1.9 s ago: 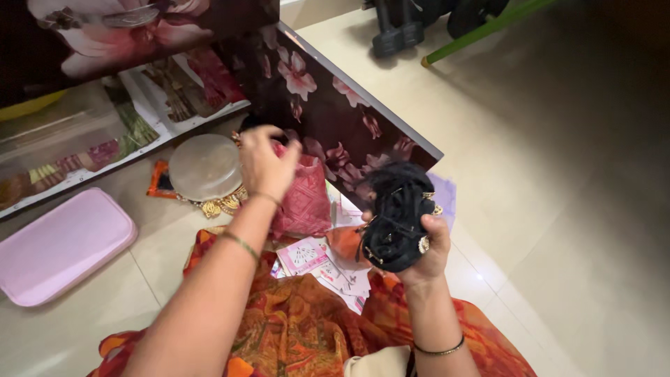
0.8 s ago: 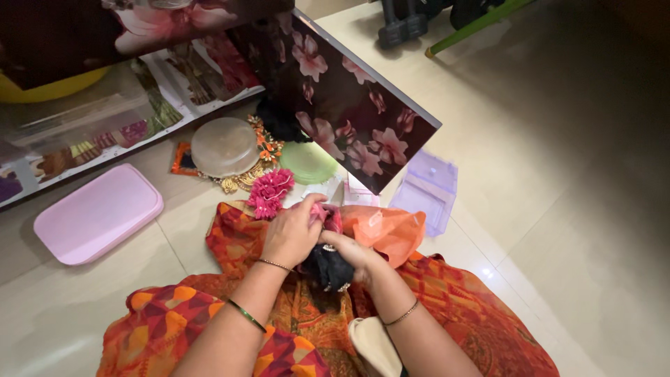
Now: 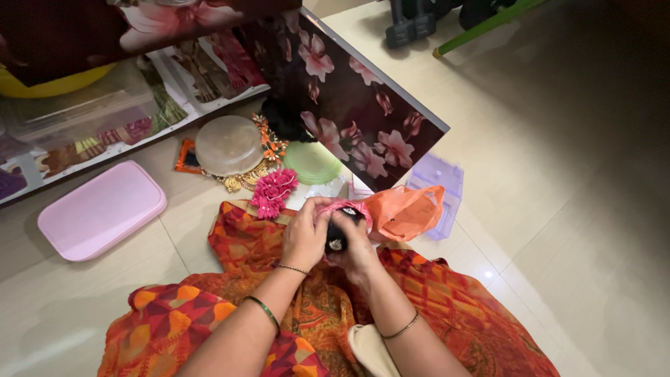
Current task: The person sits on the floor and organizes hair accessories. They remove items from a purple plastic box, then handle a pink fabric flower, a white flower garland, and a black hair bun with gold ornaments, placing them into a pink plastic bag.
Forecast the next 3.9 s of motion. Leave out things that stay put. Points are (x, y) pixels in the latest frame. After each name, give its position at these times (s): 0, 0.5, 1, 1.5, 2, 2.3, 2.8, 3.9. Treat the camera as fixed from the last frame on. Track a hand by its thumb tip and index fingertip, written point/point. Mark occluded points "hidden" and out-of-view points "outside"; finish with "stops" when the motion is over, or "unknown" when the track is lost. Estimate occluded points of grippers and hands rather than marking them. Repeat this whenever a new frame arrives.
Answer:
pink plastic bag: (345, 214) (333, 219) (294, 211) (260, 172) (266, 189) (289, 176) stops
long black hair extension: (285, 118) (285, 118) (285, 118) (270, 109) (291, 138) (332, 152) (364, 174) (351, 170)
orange plastic bag: (405, 213) (395, 226) (378, 239) stops
left hand: (328, 210)/(326, 199) (326, 210)/(325, 199) (312, 201)/(297, 185) (294, 194)/(290, 175) (297, 185)/(280, 170) (337, 202)/(311, 140) (355, 187)/(344, 161) (298, 175)/(301, 147)
right hand: (340, 213)/(344, 214) (311, 242)/(309, 225) (314, 228)/(307, 214) (285, 142)/(285, 133) (300, 139)/(296, 131) (381, 165)/(362, 142) (404, 195)/(398, 173) (498, 154)/(472, 151)

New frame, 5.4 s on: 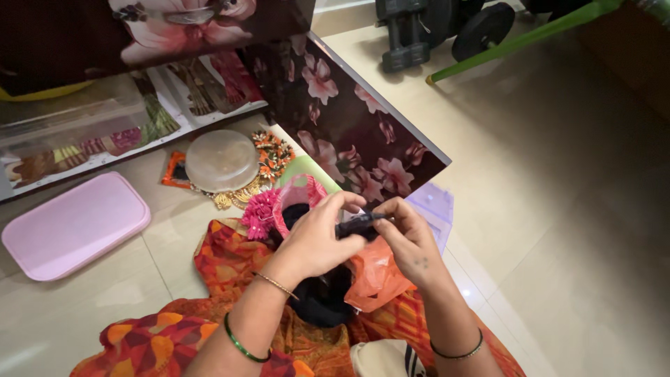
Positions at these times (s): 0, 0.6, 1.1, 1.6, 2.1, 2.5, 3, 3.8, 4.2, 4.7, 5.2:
long black hair extension: (327, 278) (330, 249) (297, 230) (332, 255) (328, 223) (339, 217) (352, 264) (370, 231) (360, 243) (348, 254) (358, 252)
left hand: (360, 233)/(359, 209) (274, 172)/(282, 189) (214, 149)/(232, 155) (328, 198)/(338, 197) (234, 156)/(245, 158) (238, 157)/(250, 159) (355, 237)/(366, 238) (383, 256)/(368, 242) (373, 234)/(358, 207) (341, 212)/(350, 212) (365, 235)/(364, 248)
right hand: (377, 222)/(375, 218) (445, 205)/(444, 191) (469, 221)/(472, 197) (353, 237)/(351, 208) (460, 219)/(443, 220) (500, 228)/(496, 238) (361, 240)/(340, 229) (399, 207)/(385, 212) (360, 223)/(355, 224) (348, 233)/(338, 224) (359, 230)/(353, 232)

